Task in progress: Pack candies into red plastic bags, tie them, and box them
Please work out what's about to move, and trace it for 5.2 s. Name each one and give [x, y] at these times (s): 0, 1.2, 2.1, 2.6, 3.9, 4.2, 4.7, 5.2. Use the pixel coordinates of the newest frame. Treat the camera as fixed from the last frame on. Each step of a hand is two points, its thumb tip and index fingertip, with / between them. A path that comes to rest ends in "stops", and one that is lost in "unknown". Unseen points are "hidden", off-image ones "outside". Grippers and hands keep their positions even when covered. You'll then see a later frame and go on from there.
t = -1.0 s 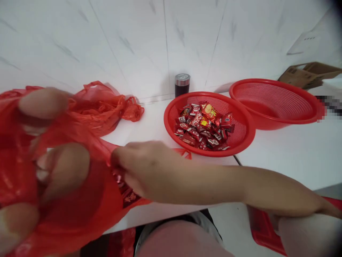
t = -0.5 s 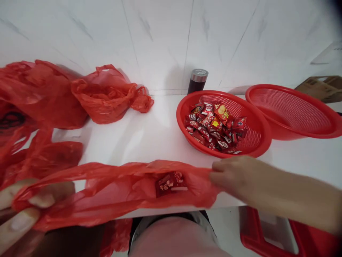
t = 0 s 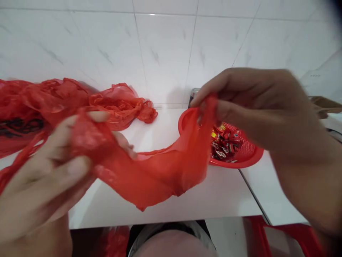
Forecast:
red plastic bag: [152, 175] [150, 163] [147, 175] [153, 174] [145, 172] [146, 174] [128, 167] [81, 159]
left hand: [115, 157]/[116, 112] [146, 154]/[146, 153] [131, 168]/[138, 168] [140, 160]/[141, 166] [121, 167]/[123, 170] [117, 160]/[114, 153] [119, 167]/[116, 170] [119, 141]/[116, 137]
right hand: [206, 107]/[193, 108] [152, 149]/[143, 146] [165, 163]/[162, 163] [172, 156]/[171, 156] [178, 158]/[176, 156] [176, 157]/[173, 156] [175, 155]/[174, 153] [173, 158]/[172, 155]

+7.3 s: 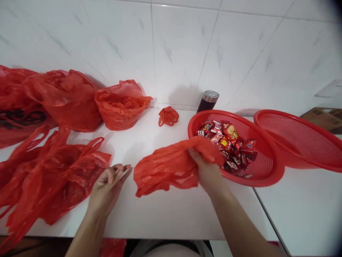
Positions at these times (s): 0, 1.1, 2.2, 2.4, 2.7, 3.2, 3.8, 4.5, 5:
red plastic bag: [174, 168] [153, 176] [162, 190] [166, 179] [176, 185] [189, 192] [191, 194] [183, 192] [193, 198]
left hand: [122, 174]/[111, 185] [111, 181]/[107, 175] [92, 192]/[108, 176] [116, 201]/[125, 175] [129, 206]/[139, 177] [149, 185]/[157, 174] [153, 184]/[160, 170] [159, 193]/[162, 165] [157, 198]/[160, 169]
right hand: [190, 147]/[183, 147] [200, 176]/[192, 186] [197, 170]/[183, 152] [222, 145]/[213, 130] [231, 135]/[226, 128] [207, 134]/[206, 121] [209, 129]/[205, 124] [195, 182]/[184, 176] unknown

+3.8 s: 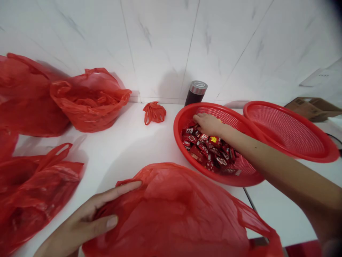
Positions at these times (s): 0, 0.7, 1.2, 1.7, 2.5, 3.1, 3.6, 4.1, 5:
red plastic bag: [174, 214] [165, 210] [177, 215] [178, 215] [167, 221] [169, 212] stops
red and white candy packet: hidden hidden hidden [189, 136] [159, 190] [146, 196] stops
left hand: [122, 211]/[137, 185] [133, 218]/[140, 177] [133, 222]/[139, 181] [133, 220]/[139, 180] [133, 212]/[136, 174] [128, 217]/[130, 177] [129, 213]/[131, 176] [133, 204]/[133, 172] [132, 203]/[129, 172]
right hand: [198, 126]/[194, 120] [178, 199]/[167, 189] unknown

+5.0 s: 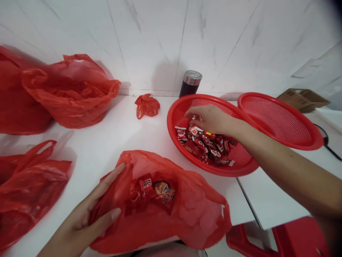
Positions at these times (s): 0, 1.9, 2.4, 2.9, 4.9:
red plastic bag: [160, 206] hidden hidden outside [126, 215]

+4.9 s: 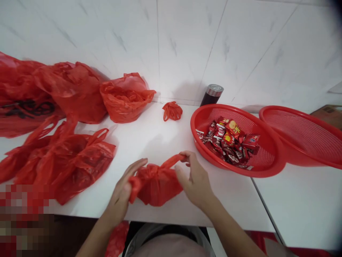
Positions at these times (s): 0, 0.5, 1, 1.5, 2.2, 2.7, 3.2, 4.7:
red plastic bag: [158, 183] [163, 189] [163, 187] [162, 186] [163, 184] [161, 175] [156, 179] [0, 161]
right hand: [180, 162]/[181, 154] [180, 179]/[172, 170] [185, 176]/[184, 166] [190, 160]/[190, 160] [182, 186]/[168, 171] [180, 169]/[171, 160] [179, 175]/[172, 159] [178, 175]/[174, 171]

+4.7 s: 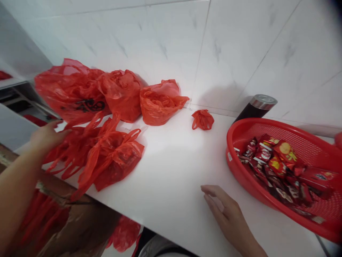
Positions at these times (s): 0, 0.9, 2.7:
small crumpled red bag: [203, 120] [198, 120] [208, 135]
left hand: [76, 128]/[67, 124] [192, 117]/[191, 121] [193, 169]/[187, 165]
right hand: [208, 198]/[202, 190] [222, 190]/[219, 176] [253, 238]/[246, 226]

